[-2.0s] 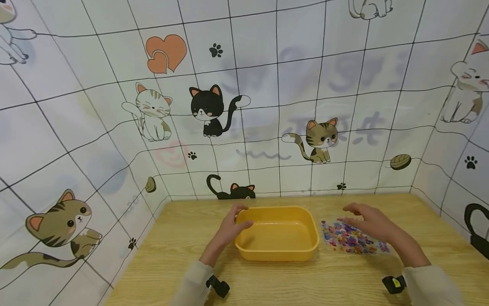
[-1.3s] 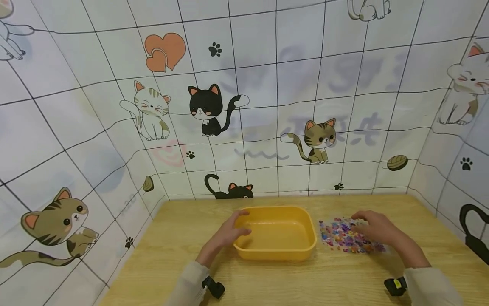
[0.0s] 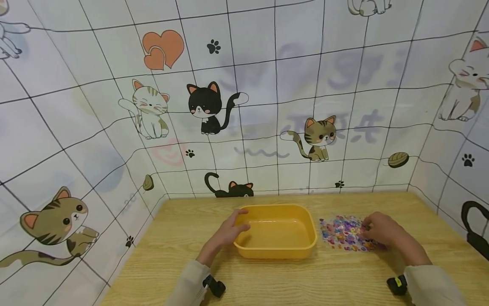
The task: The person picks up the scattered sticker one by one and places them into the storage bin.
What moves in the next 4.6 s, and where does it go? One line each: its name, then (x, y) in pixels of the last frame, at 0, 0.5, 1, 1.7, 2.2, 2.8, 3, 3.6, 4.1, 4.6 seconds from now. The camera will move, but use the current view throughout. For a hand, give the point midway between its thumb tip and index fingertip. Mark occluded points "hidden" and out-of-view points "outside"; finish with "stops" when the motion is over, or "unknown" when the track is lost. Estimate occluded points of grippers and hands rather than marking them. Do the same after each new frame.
clear sticker sheet with purple cartoon character: (345, 227) (345, 227) (346, 226) (348, 223) (345, 215) (339, 205) (336, 203) (318, 204) (286, 210) (276, 220)
right hand: (364, 233) (364, 232) (367, 229) (369, 222) (365, 213) (357, 201) (354, 199) (330, 195) (294, 203) (281, 208)

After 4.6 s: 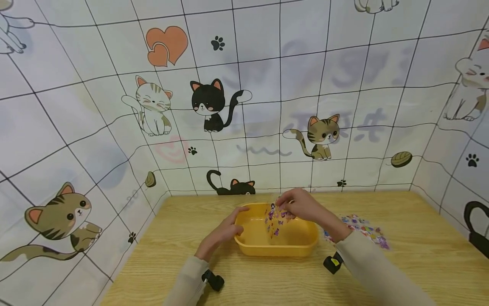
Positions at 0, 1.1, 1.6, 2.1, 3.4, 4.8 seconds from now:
clear sticker sheet with purple cartoon character: (278, 218) (275, 231) (275, 233) stops
right hand: (283, 206) (289, 223) (290, 228) (288, 231) (297, 216) (359, 220)

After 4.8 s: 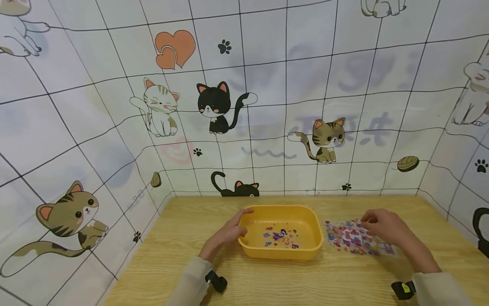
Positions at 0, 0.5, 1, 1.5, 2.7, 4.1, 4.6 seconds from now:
clear sticker sheet with small colorful stickers: (351, 233) (350, 232) (351, 232) hidden (350, 228) (357, 216) (354, 211)
right hand: (364, 224) (370, 236) (373, 237) unknown

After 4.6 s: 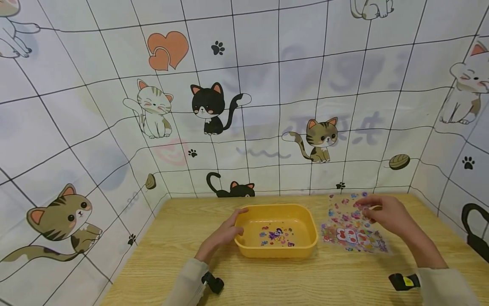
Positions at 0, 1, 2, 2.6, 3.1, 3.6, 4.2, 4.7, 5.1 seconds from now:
clear sticker sheet with small colorful stickers: (348, 209) (333, 208) (308, 211) (285, 219) (273, 227) (270, 226) (268, 233) stops
right hand: (363, 208) (348, 208) (318, 208) (290, 213) (277, 215) (273, 211) (284, 222) (291, 224) (288, 229)

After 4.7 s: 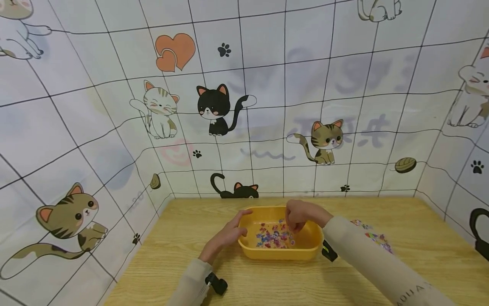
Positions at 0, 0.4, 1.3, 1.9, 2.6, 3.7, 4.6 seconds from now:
right hand: (296, 226) (292, 231) (294, 232) (300, 219) (332, 216) unknown

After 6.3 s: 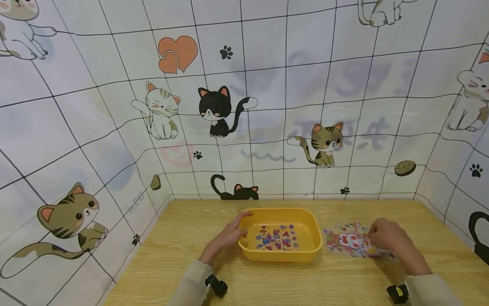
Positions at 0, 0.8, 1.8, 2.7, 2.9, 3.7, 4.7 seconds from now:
clear Hello Kitty sticker sheet: (349, 240) (348, 234) (347, 221) (336, 214) (337, 211) (313, 206) (274, 225)
right hand: (375, 238) (373, 227) (373, 214) (361, 209) (362, 205) (334, 198) (287, 213)

